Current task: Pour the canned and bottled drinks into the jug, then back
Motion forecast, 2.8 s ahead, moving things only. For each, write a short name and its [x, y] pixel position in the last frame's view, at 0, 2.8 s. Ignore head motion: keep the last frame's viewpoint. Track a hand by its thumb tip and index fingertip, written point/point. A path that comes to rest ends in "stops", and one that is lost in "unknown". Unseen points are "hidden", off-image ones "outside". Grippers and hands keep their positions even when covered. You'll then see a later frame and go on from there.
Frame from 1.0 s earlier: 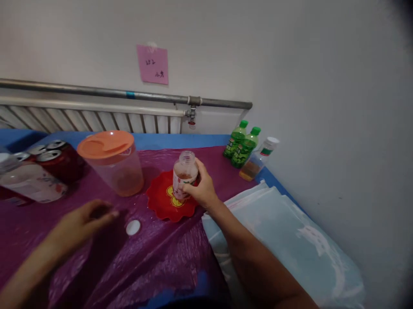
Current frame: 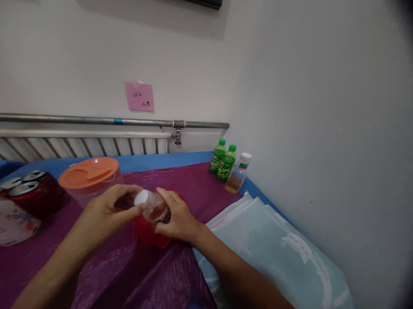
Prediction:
small clear bottle with white and pink label: [155, 209] [203, 163]
white bottle cap: [142, 199] [207, 149]
left hand: [144, 202]/[142, 192] [141, 219]/[141, 213]
right hand: [153, 227]/[154, 188] [197, 186]/[201, 177]

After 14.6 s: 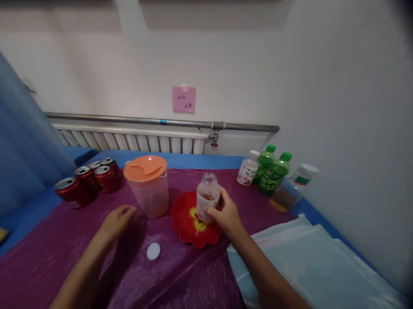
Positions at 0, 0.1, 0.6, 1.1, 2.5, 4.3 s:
small clear bottle with white and pink label: [207, 198] [207, 197] [197, 204] [194, 209] [260, 185] [256, 180]
white bottle cap: [154, 251] [154, 251] [162, 202] [182, 196] [268, 169] [265, 164]
red cola can: [74, 192] [74, 192] [74, 192] [74, 192] hidden [51, 193]
right hand: [206, 207]/[208, 184] [205, 206]/[208, 184] [197, 217]/[199, 189] [194, 224]/[192, 192] [255, 185]/[267, 177] [231, 191]/[231, 188]

